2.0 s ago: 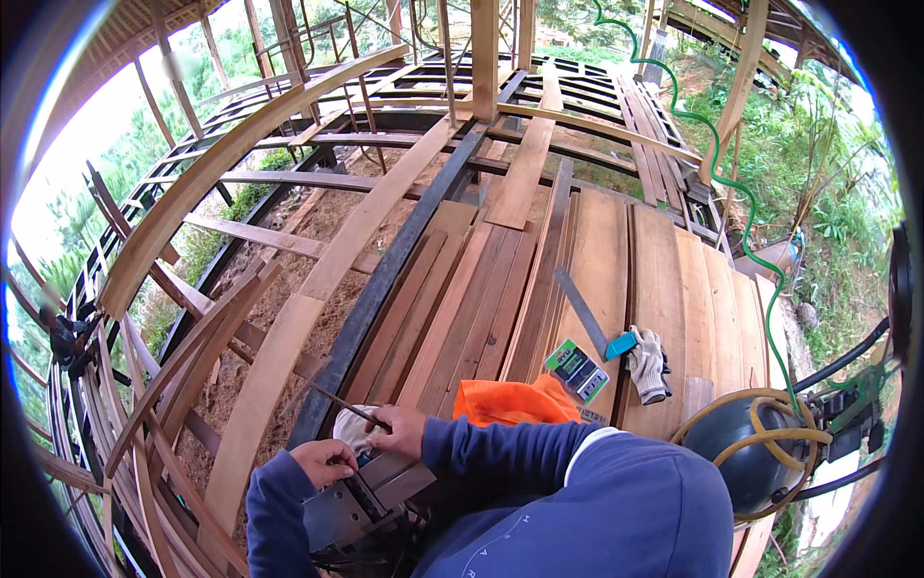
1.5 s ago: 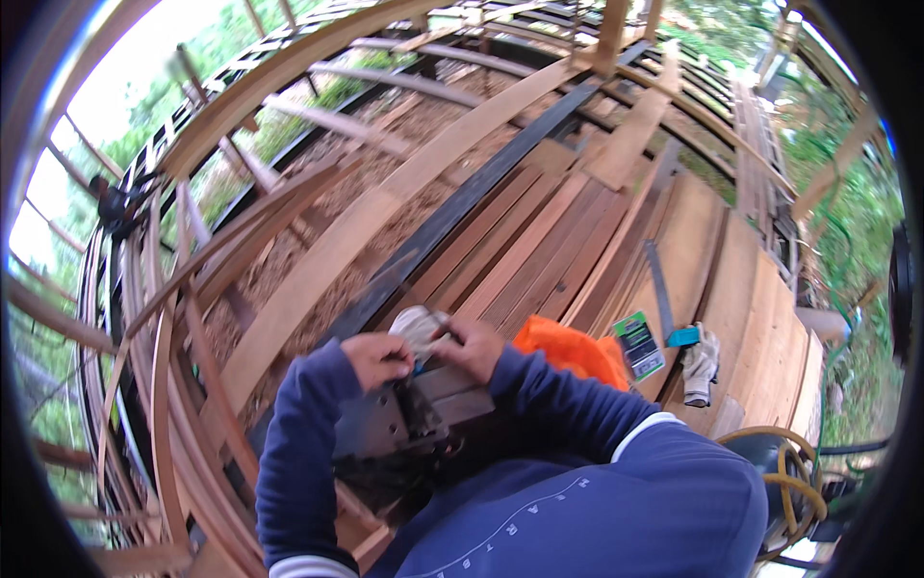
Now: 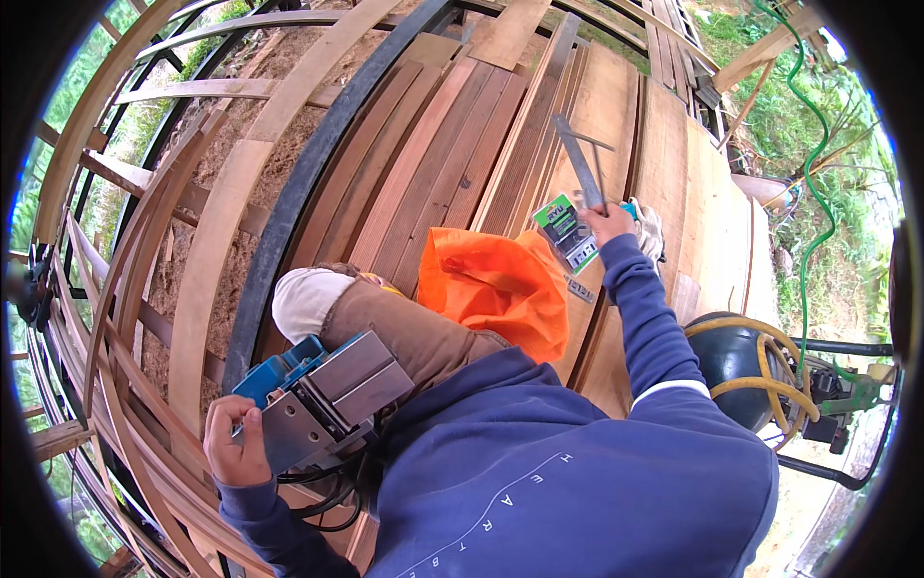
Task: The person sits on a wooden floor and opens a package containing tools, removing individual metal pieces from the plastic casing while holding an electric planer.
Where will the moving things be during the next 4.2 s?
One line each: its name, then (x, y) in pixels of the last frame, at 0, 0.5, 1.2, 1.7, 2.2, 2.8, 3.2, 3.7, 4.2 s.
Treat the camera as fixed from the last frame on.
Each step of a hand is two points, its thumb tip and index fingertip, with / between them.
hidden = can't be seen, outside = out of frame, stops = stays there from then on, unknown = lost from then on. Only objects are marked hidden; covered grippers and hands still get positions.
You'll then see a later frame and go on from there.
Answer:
blue and silver electric planer: (322, 406) (319, 408) (321, 405) (323, 403) (345, 402) stops
metal T-handle wrench: (596, 162) (592, 248) (635, 231) (634, 222) stops
green and black RYU blade package: (567, 234) (567, 234) (567, 234) (569, 231) (404, 250) (250, 384) (241, 391) (230, 404) (218, 415)
planer blade with notched metal holder: (580, 290) (580, 290) (580, 290) (580, 290) (577, 285) (572, 279) (568, 253) (561, 212) (261, 393)
shiny slotted planer blade: hidden hidden hidden (582, 253) (419, 319) (273, 439) (287, 415) (281, 415) (267, 407)
left hand: (251, 413)/(248, 412) (252, 424)/(245, 412) (251, 430)/(250, 446) (256, 446)/(253, 452) (376, 391)/(343, 341) (241, 448)/(218, 426) (265, 426)/(262, 402) (255, 423)/(250, 402) (261, 433)/(244, 400)
right hand: (581, 211)/(589, 216) (575, 268)/(581, 272) (623, 269)/(633, 261) (586, 240)/(594, 230) (451, 290)/(436, 256) (570, 264)/(577, 264) (578, 255)/(586, 253) (570, 176)/(564, 190) (299, 358)/(286, 358)

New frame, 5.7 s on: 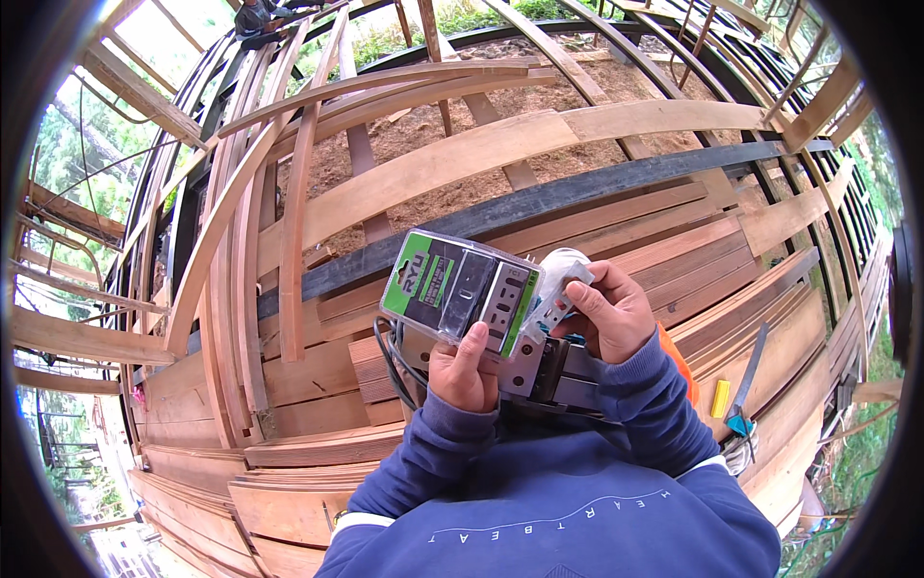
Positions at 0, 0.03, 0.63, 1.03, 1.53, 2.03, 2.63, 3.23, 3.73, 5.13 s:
green and black RYU blade package: (461, 292) (461, 292) (452, 295) (450, 297) (449, 294) (453, 299) (442, 296) (444, 296) (439, 299) (465, 307)
planer blade with notched metal holder: (556, 303) (555, 304) (536, 344) (528, 342) (524, 347) (541, 306) (531, 310) (531, 312) (527, 319) (559, 329)
shiny slotted planer blade: (504, 308) (504, 308) (503, 300) (500, 297) (504, 298) (508, 300) (493, 294) (492, 298) (487, 299) (525, 305)
left hand: (478, 328)/(482, 301) (479, 329)/(483, 301) (480, 335)/(488, 308) (480, 329)/(489, 302) (486, 333)/(490, 310) (501, 335)/(499, 309) (485, 332)/(488, 306) (487, 335)/(483, 305) (483, 334)/(495, 319) (489, 346)/(504, 322)
right hand: (572, 284)/(569, 281) (572, 284)/(569, 281) (553, 366)/(551, 347) (571, 366)/(546, 343) (533, 367)/(535, 326) (547, 332)/(551, 282) (537, 322)/(539, 271) (533, 322)/(533, 272) (528, 336)/(523, 286) (555, 331)/(563, 307)

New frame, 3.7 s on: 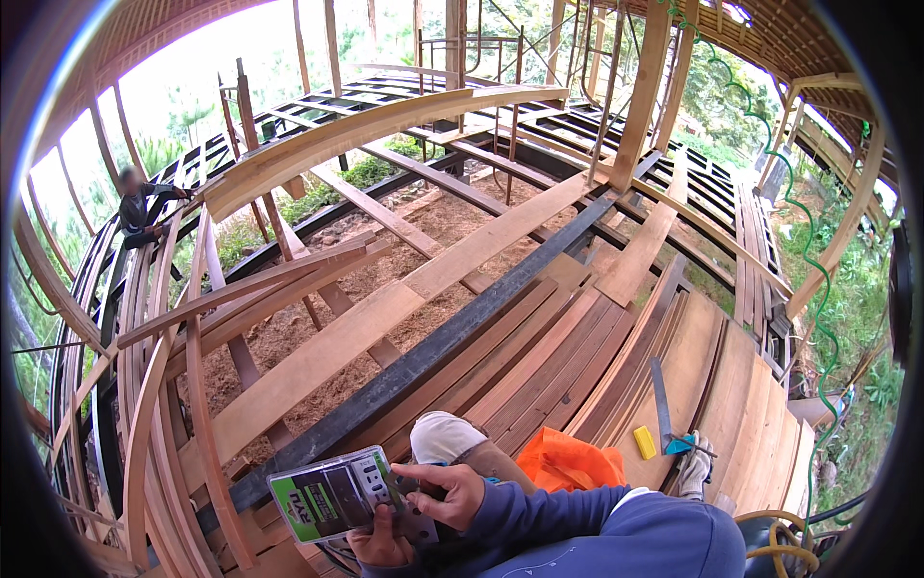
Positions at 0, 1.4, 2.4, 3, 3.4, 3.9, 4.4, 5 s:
blue and silver electric planer: (420, 526) (420, 526) (420, 526) (420, 526) (402, 513) stops
green and black RYU blade package: (336, 494) (359, 494) (371, 521) (428, 506) stops
planer blade with notched metal holder: (410, 487) (436, 486) (442, 492) (461, 479) (459, 463) (467, 441) (458, 440) (456, 442)
shiny slotted planer blade: (374, 483) (404, 478) (401, 484) (425, 483) stops
left hand: (384, 509)/(389, 495) (391, 516)/(394, 495) (353, 517)/(356, 495) (306, 501)/(297, 478) (302, 511)/(312, 502) (298, 515)/(314, 515) stops
right hand: (415, 500)/(394, 466) (433, 488)/(432, 468) (437, 490)/(428, 473) (461, 492)/(457, 473) (457, 470)/(455, 453) (468, 442)/(463, 426) (457, 441)/(457, 425) (454, 442)/(455, 429)

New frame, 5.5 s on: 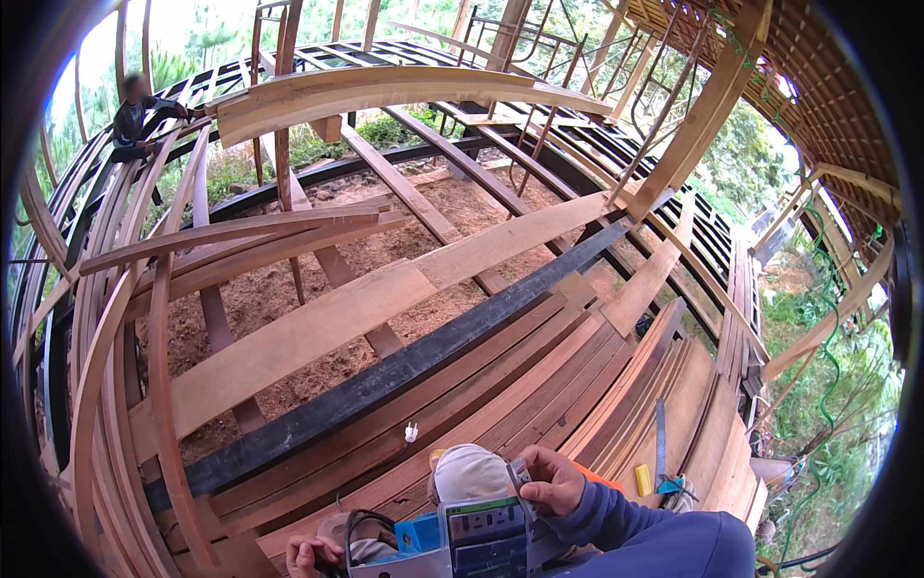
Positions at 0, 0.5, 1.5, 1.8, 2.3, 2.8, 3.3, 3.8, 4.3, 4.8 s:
blue and silver electric planer: (433, 558) (419, 554) (468, 570) stops
green and black RYU blade package: (488, 542) (488, 542) (490, 559) (473, 562) (476, 567) (477, 567) (477, 569) (475, 566) (474, 568) (460, 569)
planer blade with notched metal holder: (521, 486) (509, 495) (549, 506) (556, 510) (518, 522) (517, 518) (521, 525) (519, 524) (528, 531) hidden
shiny slotted planer blade: (484, 520) (484, 520) (494, 528) (490, 528) (497, 536) (498, 534) (496, 538) (492, 536) (492, 539) (469, 545)
left hand: (303, 542)/(317, 544) (291, 520)/(311, 515) (484, 547)/(470, 530) (476, 536)/(467, 519) (483, 540)/(477, 520) (482, 538)/(479, 519) (486, 541)/(474, 532) (484, 540)/(475, 528) (482, 543)/(475, 532) (455, 545)/(449, 534)
right hand: (526, 490)/(516, 471) (512, 501)/(504, 481) (543, 513)/(543, 490) (553, 518)/(558, 492) (524, 527)/(510, 504) (512, 523)/(501, 502) (517, 527)/(502, 516) (528, 533)/(516, 525) (542, 535)/(527, 531) (521, 540)/(508, 531)

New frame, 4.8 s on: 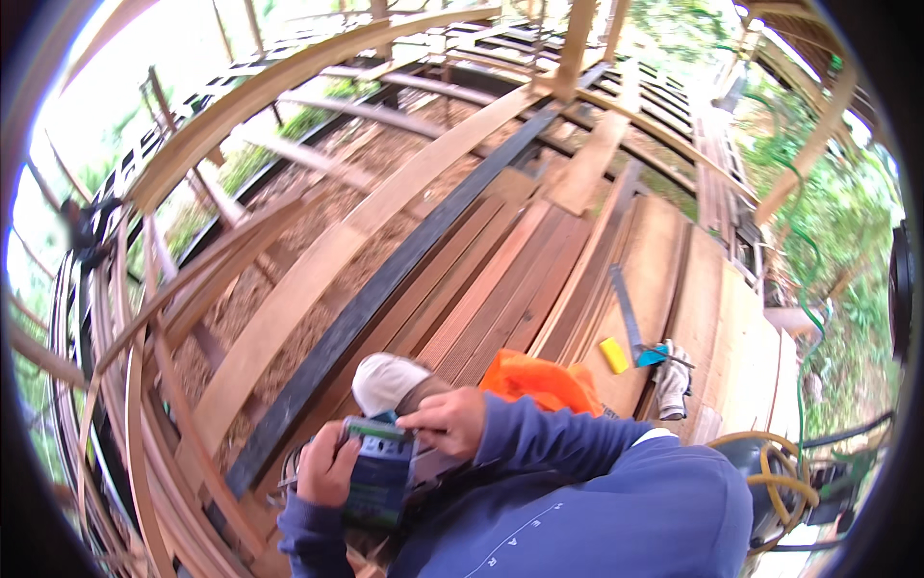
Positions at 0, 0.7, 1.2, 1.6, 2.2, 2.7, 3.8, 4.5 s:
green and black RYU blade package: (374, 471) (375, 466) (378, 437) (395, 471) (392, 449) (391, 446) (395, 457) (400, 460)
planer blade with notched metal holder: hidden hidden (408, 409) (399, 441) (387, 422) (393, 402) (389, 411) (414, 421)
shiny slotted planer blade: (380, 447) (380, 440) (348, 417) (368, 461) (361, 438) (360, 435) (369, 443) (372, 445)
left hand: (355, 443)/(352, 435) (358, 434)/(355, 431) (335, 445)/(325, 417) (367, 469)/(368, 443) (354, 425)/(357, 419) (358, 422)/(358, 421) (373, 434)/(367, 433) (370, 436)/(366, 435)
right hand: (420, 436)/(399, 426) (435, 443)/(415, 430) (400, 427)/(383, 401) (388, 453)/(365, 432) (381, 431)/(361, 406) (383, 415)/(372, 390) (388, 415)/(373, 403) (414, 425)/(399, 416)

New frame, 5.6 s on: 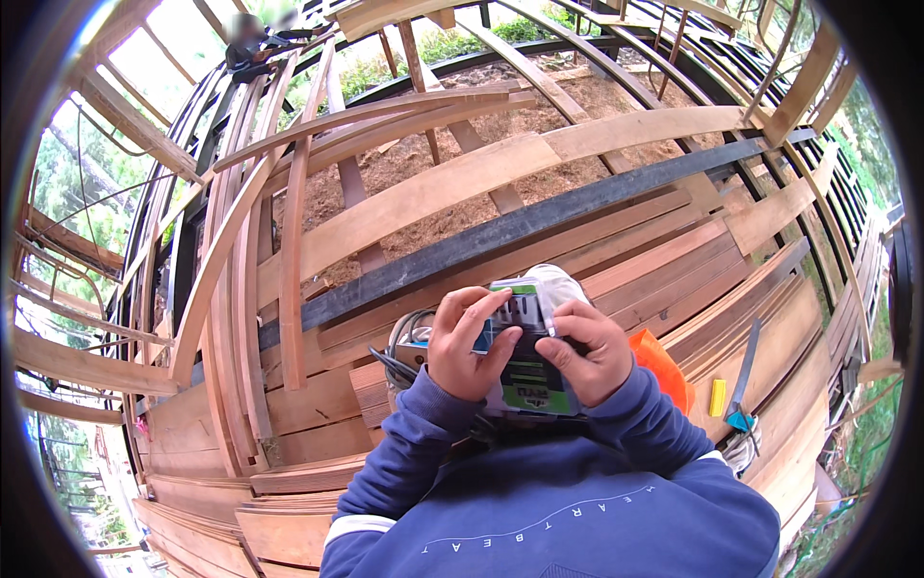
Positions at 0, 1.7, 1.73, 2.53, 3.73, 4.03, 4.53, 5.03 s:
green and black RYU blade package: (531, 350) (528, 368) (528, 369) (527, 372) (522, 374) (517, 375) (505, 385) (510, 379)
shiny slotted planer blade: (521, 309) hidden hidden hidden hidden hidden (498, 331) (492, 313)
left hand: (516, 332)/(502, 292) (486, 312)/(487, 309) (485, 311)/(488, 309) (476, 318)/(487, 306) (501, 323)/(492, 327) (506, 332)/(501, 331) (507, 344)/(503, 339) (501, 321)/(492, 317)
right hand: (542, 347)/(542, 335) (536, 338)/(537, 340) (536, 338)/(537, 340) (538, 347)/(537, 343) (528, 351)/(535, 351) (523, 348)/(531, 348) (523, 349)/(520, 351) (526, 346)/(531, 346)

